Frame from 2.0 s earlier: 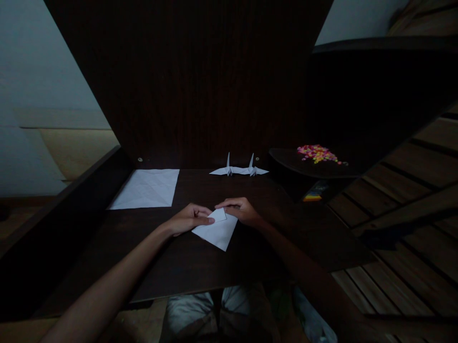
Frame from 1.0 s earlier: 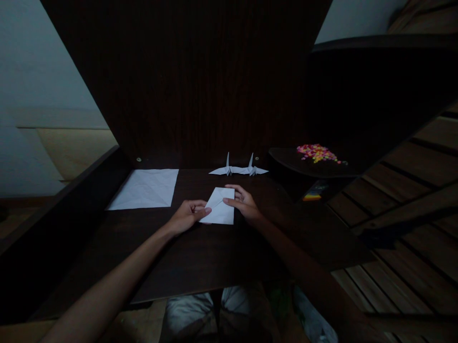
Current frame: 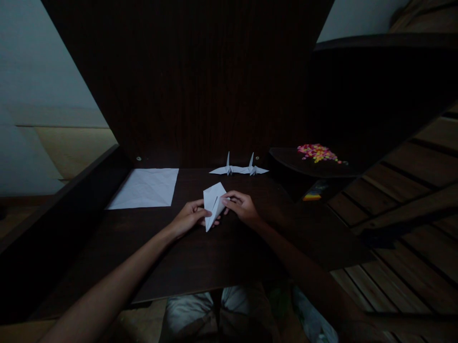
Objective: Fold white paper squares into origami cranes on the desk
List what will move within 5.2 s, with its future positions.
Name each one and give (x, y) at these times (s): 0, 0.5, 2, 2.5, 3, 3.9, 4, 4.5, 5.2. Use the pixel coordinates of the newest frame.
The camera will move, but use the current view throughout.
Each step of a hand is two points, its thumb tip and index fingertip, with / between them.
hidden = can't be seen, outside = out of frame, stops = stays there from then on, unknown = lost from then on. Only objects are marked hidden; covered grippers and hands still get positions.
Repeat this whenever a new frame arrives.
folded white origami paper: (213, 203) (214, 214) (206, 203) (210, 233) (207, 236) (210, 232) (210, 229) (210, 205) (211, 217)
left hand: (214, 215)/(218, 205) (217, 210)/(218, 209) (207, 203)/(206, 198) (220, 222)/(222, 223) (221, 224)/(222, 229) (221, 222)/(220, 228) (220, 223)/(216, 228) (213, 207)/(208, 203) (213, 214)/(204, 188)
right hand: (223, 202)/(222, 200) (220, 207)/(221, 200) (225, 199)/(225, 191) (218, 210)/(215, 205) (218, 214)/(215, 211) (219, 206)/(221, 212) (221, 202)/(223, 211) (227, 194)/(227, 199) (215, 213)/(216, 208)

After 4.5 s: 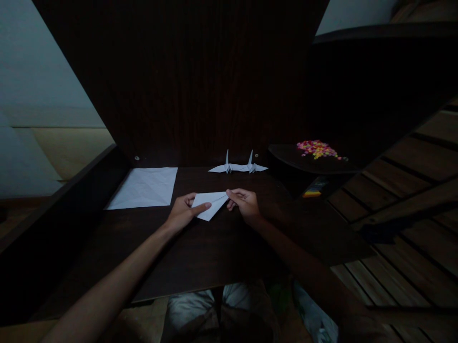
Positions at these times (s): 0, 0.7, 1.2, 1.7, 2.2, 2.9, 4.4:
folded white origami paper: (210, 204) (211, 216) (214, 212) (215, 218) (215, 216) (217, 216) (216, 211)
left hand: (212, 205)/(207, 201) (213, 213)/(203, 187) (211, 205)/(207, 193) (208, 207)/(212, 202) (215, 208)/(214, 208) (210, 201)/(213, 209) (211, 208)/(211, 196)
right hand: (226, 192)/(227, 197) (214, 211)/(216, 206) (220, 203)/(218, 196) (219, 204)/(220, 203) (219, 205)/(221, 198) (220, 205)/(220, 197) (217, 210)/(220, 199)

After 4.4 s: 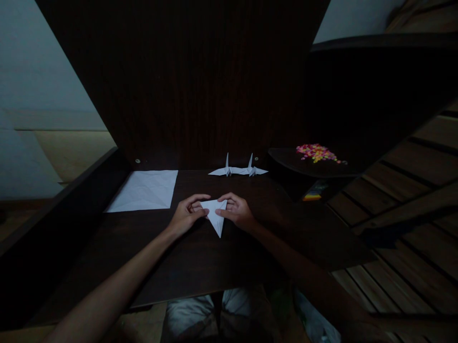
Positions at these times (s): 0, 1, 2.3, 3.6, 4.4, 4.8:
left hand: (211, 211)/(211, 199) (213, 213)/(212, 197) (211, 206)/(208, 205) (213, 209)/(210, 210) (210, 203)/(209, 204) (211, 206)/(207, 198)
right hand: (217, 214)/(219, 202) (217, 211)/(217, 197) (220, 206)/(221, 203) (212, 218)/(211, 218) (214, 213)/(210, 213) (216, 207)/(214, 200)

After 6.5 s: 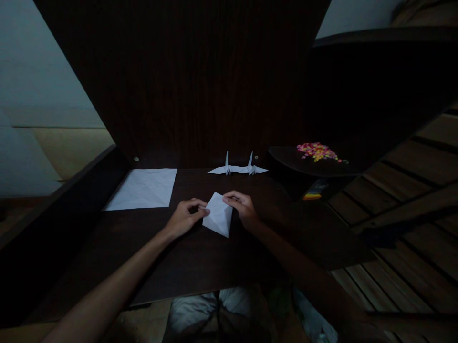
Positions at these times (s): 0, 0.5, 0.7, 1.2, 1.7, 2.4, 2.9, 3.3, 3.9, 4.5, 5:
folded white origami paper: (218, 214) (213, 215) (211, 210) (209, 212) (208, 212) (208, 212) (208, 211) (208, 211) (211, 210) (216, 209) (216, 213)
left hand: (210, 211)/(211, 211) (206, 205)/(206, 202) (202, 201)/(201, 194) (199, 214)/(204, 208) (198, 219)/(199, 211) (197, 218)/(202, 207) (199, 214)/(201, 206) (198, 210)/(203, 200) (200, 203)/(202, 199) (204, 202)/(204, 203) (208, 210)/(211, 208)
right hand: (224, 201)/(222, 201) (227, 210)/(222, 201) (224, 204)/(221, 193) (219, 204)/(214, 206) (221, 212)/(214, 208) (218, 213)/(215, 208) (219, 207)/(215, 206) (220, 208)/(216, 203) (220, 199)/(221, 204) (222, 195)/(226, 204) (221, 192)/(224, 201)

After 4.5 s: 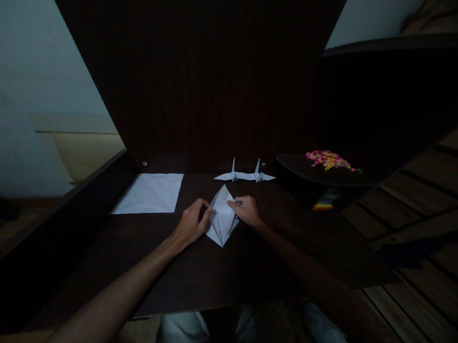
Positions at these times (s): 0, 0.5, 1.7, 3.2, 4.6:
folded white origami paper: (223, 216) (222, 220) (218, 225) (223, 231) (222, 229)
left hand: (211, 208)/(210, 210) (214, 217)/(218, 214) (219, 239)/(219, 208) unknown
right hand: (229, 202)/(233, 211) (227, 199)/(230, 208) (222, 226)/(215, 211) (220, 223)/(217, 202) (221, 217)/(216, 201)

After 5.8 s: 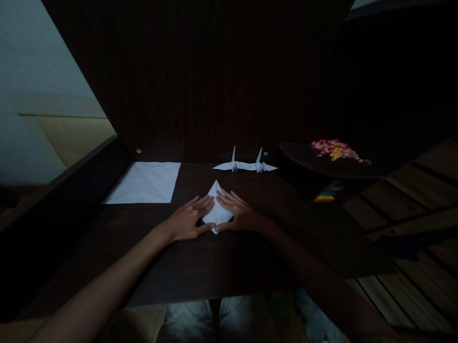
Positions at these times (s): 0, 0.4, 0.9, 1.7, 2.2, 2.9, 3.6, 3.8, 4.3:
folded white origami paper: (217, 210) (217, 210) (217, 210) (217, 209) (216, 208) (213, 201) (207, 203) (207, 197) (214, 203)
left hand: (214, 228)/(218, 203) (213, 225)/(218, 203) (214, 225)/(220, 205) (215, 230)/(221, 209) (220, 233)/(220, 204) (213, 214)/(219, 195) (201, 206)/(212, 196) (199, 195)/(204, 189) (203, 197)/(208, 193)
right hand: (217, 233)/(214, 197) (217, 234)/(214, 197) (214, 232)/(215, 199) (228, 204)/(222, 193) (227, 197)/(226, 192) (229, 198)/(223, 196) (234, 200)/(227, 196) (235, 198)/(232, 199) (226, 195)/(227, 194)

